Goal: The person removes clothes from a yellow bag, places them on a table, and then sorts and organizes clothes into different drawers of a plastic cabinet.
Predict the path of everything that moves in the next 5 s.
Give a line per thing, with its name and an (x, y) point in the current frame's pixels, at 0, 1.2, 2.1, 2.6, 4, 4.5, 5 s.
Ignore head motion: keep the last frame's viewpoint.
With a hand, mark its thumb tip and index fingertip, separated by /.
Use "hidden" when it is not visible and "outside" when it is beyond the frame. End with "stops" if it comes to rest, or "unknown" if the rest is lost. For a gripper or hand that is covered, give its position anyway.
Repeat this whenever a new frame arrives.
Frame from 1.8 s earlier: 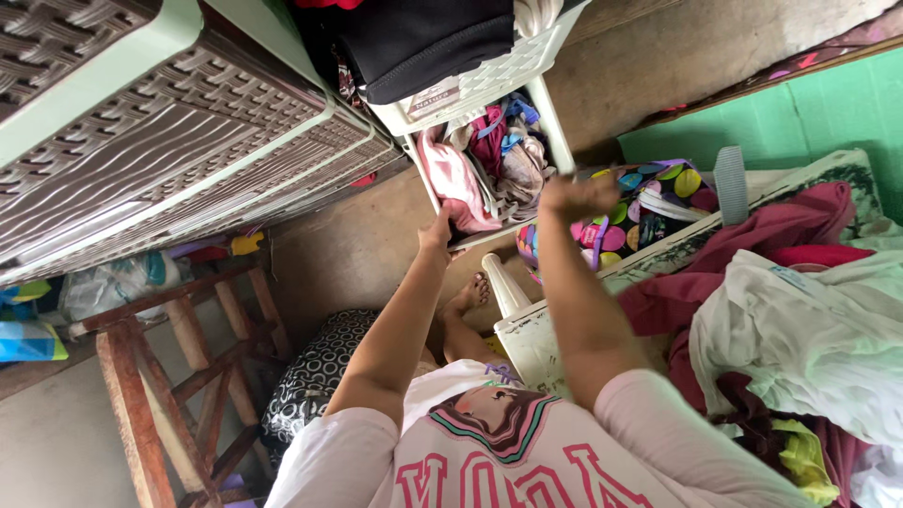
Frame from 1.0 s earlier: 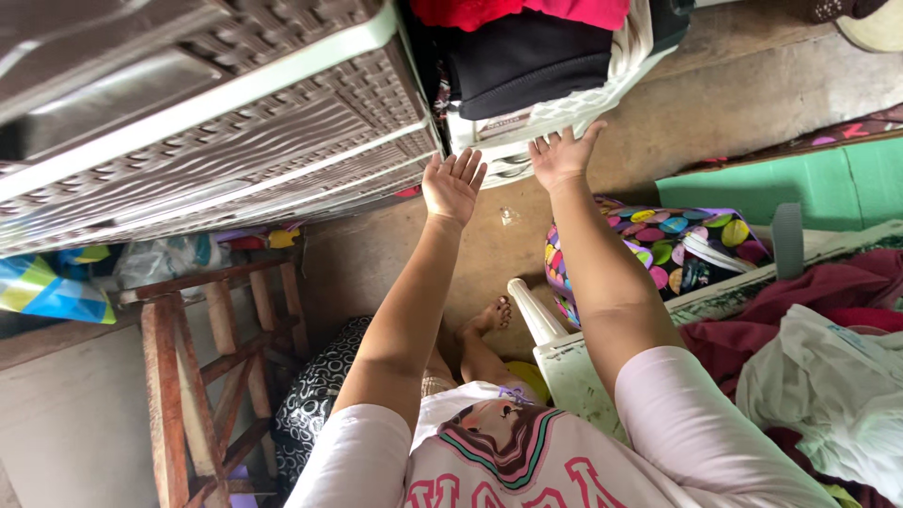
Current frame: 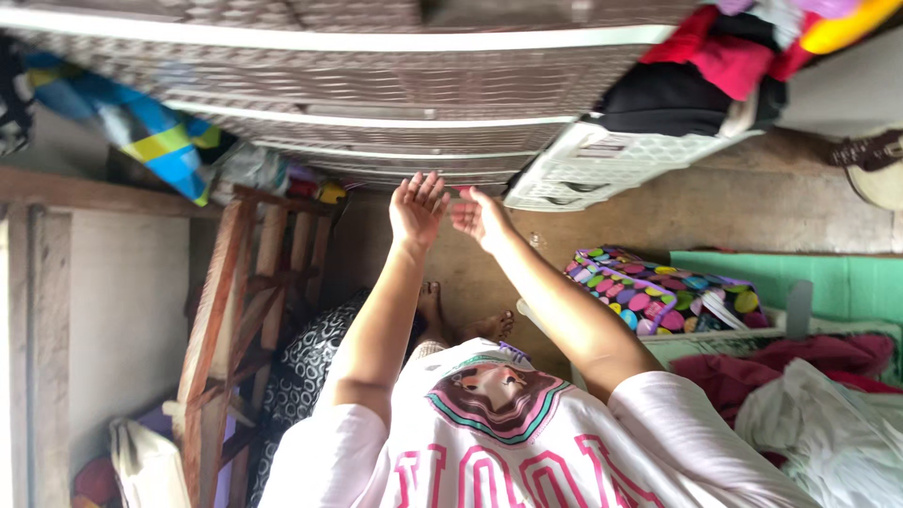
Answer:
wide brown-fronted drawer: (367, 87) (409, 241) (399, 255) (357, 271) stops
folded pink and khaki trousers: hidden (450, 253) (450, 253) (435, 253) (459, 253) (465, 239) (466, 246)
left hand: (402, 183)/(422, 171) (335, 287)/(382, 276) (376, 332)/(396, 338) (378, 262)/(330, 241) (461, 290)/(430, 244) (388, 258)/(393, 250) (412, 263)/(402, 244)
right hand: (475, 190)/(460, 198) (426, 319)/(431, 297) (419, 314)/(414, 302) (443, 327)/(443, 306) (427, 334)/(433, 290) (462, 279)/(473, 261) (467, 283)/(468, 267)

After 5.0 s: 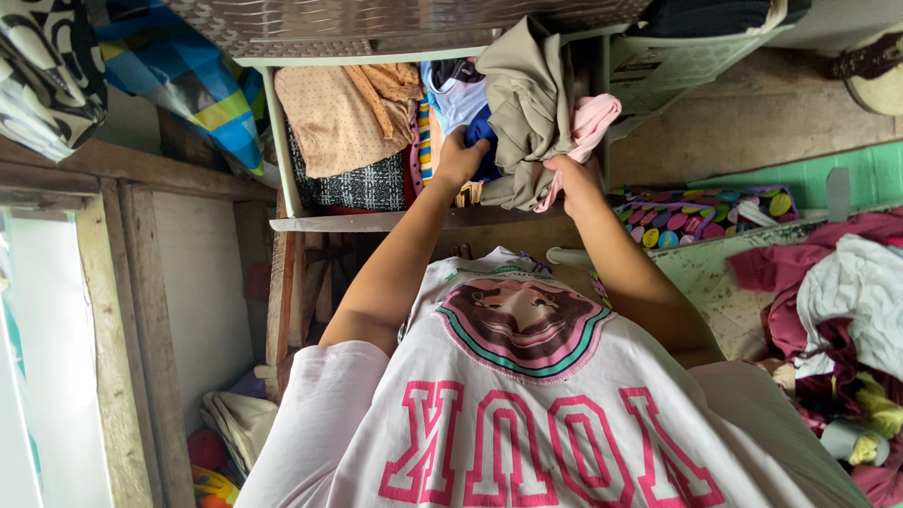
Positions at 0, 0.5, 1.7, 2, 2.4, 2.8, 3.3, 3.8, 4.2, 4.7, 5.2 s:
folded pink and khaki trousers: (543, 124) (491, 137) (730, 214) (735, 219) (760, 246) (716, 237) (771, 250) (754, 249) (773, 255) (773, 255) (784, 266)
crumpled white garment: (854, 296) (854, 296) (854, 296) (854, 296) (854, 296) (854, 296) (854, 296) (854, 296) (854, 296) outside outside
heap of maroon and yellow clothes: (818, 339) (818, 339) outside (896, 323) outside outside outside outside outside outside outside
left hand: (487, 144)/(472, 128) (448, 157)/(454, 145) (677, 215)/(690, 226) (679, 210)/(694, 222) (679, 211)/(700, 219) (671, 152)/(638, 160) (735, 249)/(705, 177) (734, 280)/(683, 234) (841, 217)/(833, 159) outside/(864, 150) (837, 202)/(862, 153)
right hand: (549, 162)/(547, 146) (483, 196)/(507, 151) (731, 315)/(763, 302) (759, 289)/(775, 283) (790, 290)/(808, 282) (750, 274)/(748, 278) (774, 260)/(770, 246) (765, 238)/(760, 236) (809, 190)/(784, 204) (867, 187)/(855, 184) (797, 247)/(819, 223)

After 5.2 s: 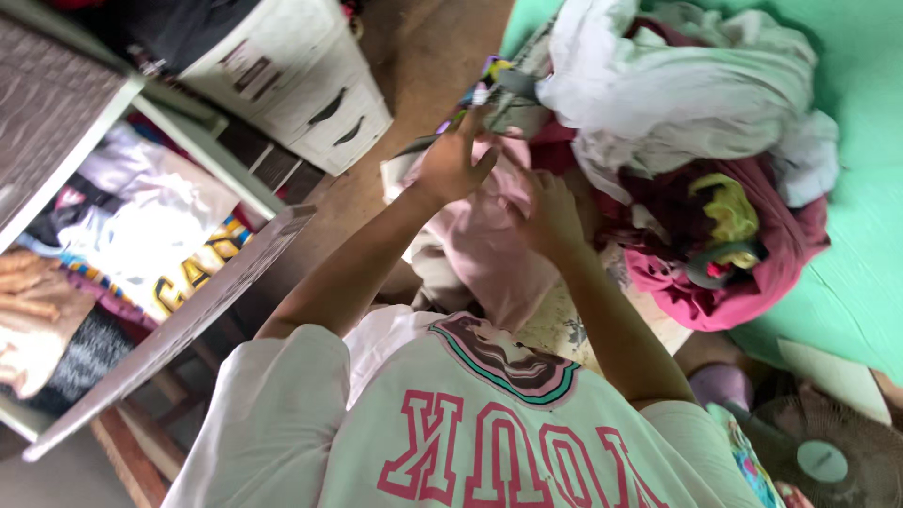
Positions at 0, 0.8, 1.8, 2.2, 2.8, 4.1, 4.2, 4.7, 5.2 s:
folded pink and khaki trousers: (483, 233) (470, 223) (490, 280) stops
clothes stack with white-and-black shirt: (141, 226) (141, 226) (216, 177) (266, 160) (268, 168) (202, 218) (202, 216) (235, 203) (253, 206)
left hand: (497, 150)/(486, 96) (464, 238)/(460, 215) (217, 220)/(214, 215) (244, 214)/(246, 211) (276, 221)/(239, 229) (169, 246)/(201, 214) (170, 248)/(203, 214) (110, 277)/(162, 228) (206, 235)/(214, 227)
right hand: (502, 203)/(515, 168) (518, 210)/(523, 199) (230, 228)/(219, 214) (256, 185)/(249, 180) (273, 208)/(259, 190) (206, 291)/(157, 253) (198, 301)/(156, 259) (288, 176)/(287, 183) (248, 188)/(260, 191)

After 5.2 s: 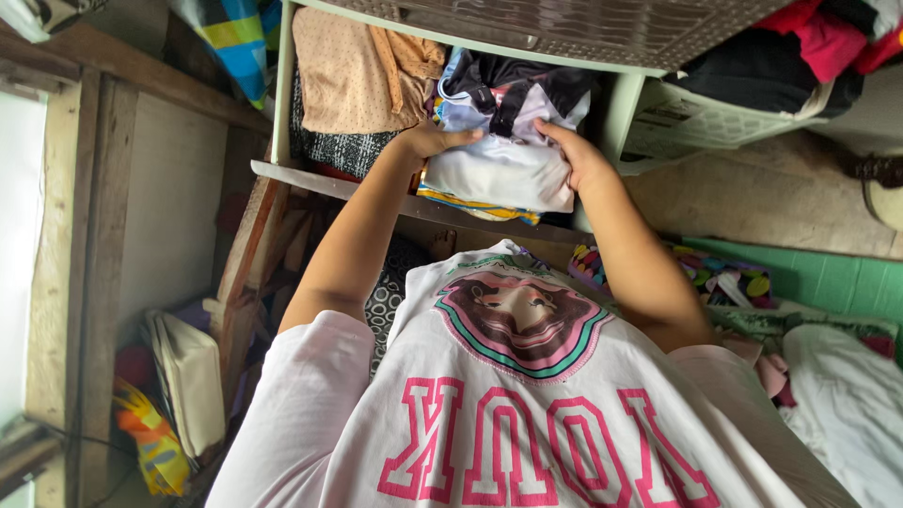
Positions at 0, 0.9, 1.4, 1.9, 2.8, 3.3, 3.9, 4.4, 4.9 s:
clothes stack with white-and-black shirt: (505, 138) (620, 271) (891, 491) (791, 486) (817, 492) (819, 483) (806, 466) (853, 488) (854, 505)
left hand: (477, 139)/(452, 132) (574, 277)/(586, 220) (852, 467)/(868, 410) (744, 453)/(775, 418) outside/(898, 425) (836, 465)/(878, 437) (832, 411)/(849, 394) (848, 464)/(873, 457) (740, 469)/(752, 471)
right hand: (539, 124)/(531, 131) (665, 287)/(644, 298) outside outside outside outside outside outside outside/(774, 497)

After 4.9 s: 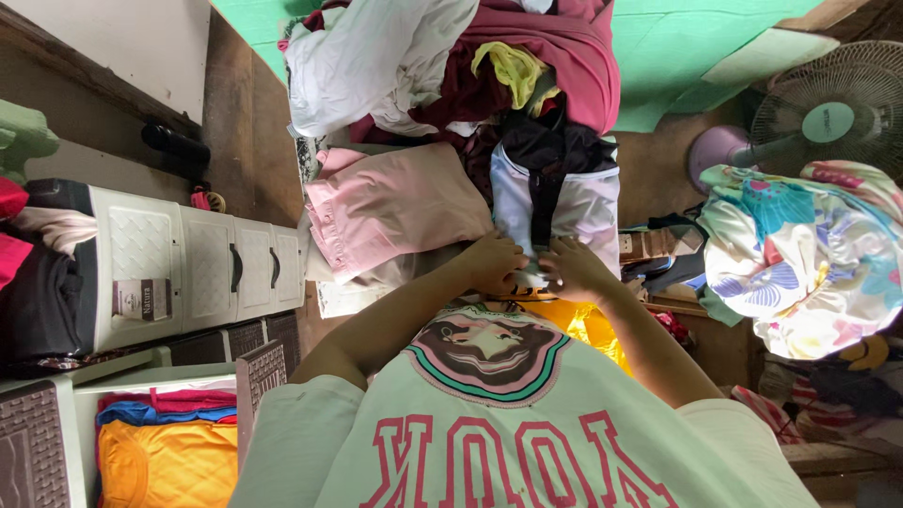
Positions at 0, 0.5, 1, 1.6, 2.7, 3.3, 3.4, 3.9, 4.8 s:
clothes stack with white-and-black shirt: (556, 198) (564, 222) stops
clothes stack with orange shirt: (167, 452) (167, 452) (167, 452) (179, 391) (175, 405) (201, 373) (202, 374) (207, 388) (172, 412)
left hand: (510, 282)/(517, 270) (499, 287)/(503, 267) (226, 452)/(220, 437) (183, 436)/(165, 440) (162, 439)/(183, 429) (210, 402)/(208, 416) (215, 400)/(211, 417) (209, 419)/(217, 433) (127, 466)/(179, 432)
right hand: (547, 287)/(540, 263) (514, 286)/(522, 257) (230, 476)/(212, 461) (190, 390)/(183, 356) (171, 405)/(164, 376) (191, 384)/(223, 332) (183, 399)/(222, 353) (185, 397)/(223, 334) (163, 390)/(174, 388)

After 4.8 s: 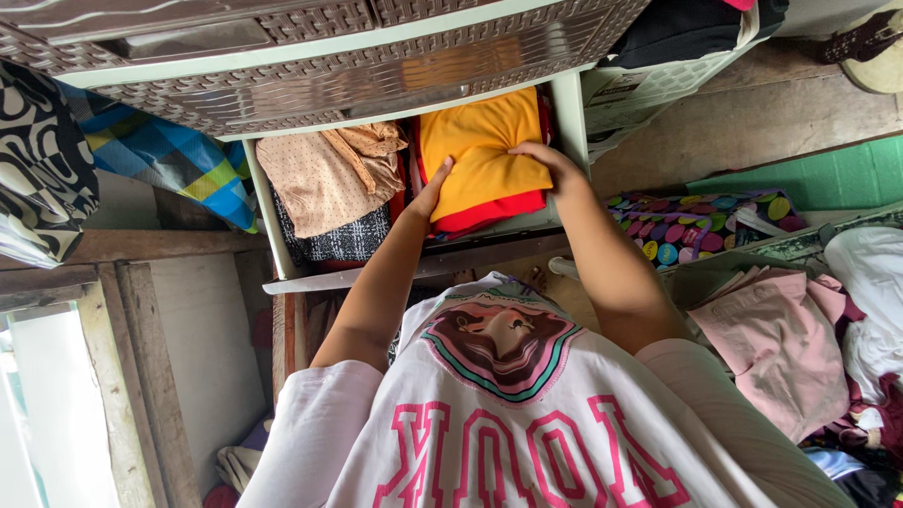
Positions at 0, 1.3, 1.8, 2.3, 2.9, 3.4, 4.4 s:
clothes stack with orange shirt: (481, 161) (546, 219) outside outside outside outside outside
left hand: (449, 162)/(463, 177) (477, 220)/(477, 206) outside/(894, 356) outside outside outside outside
right hand: (515, 151)/(509, 154) (602, 260)/(585, 232) outside outside outside outside outside

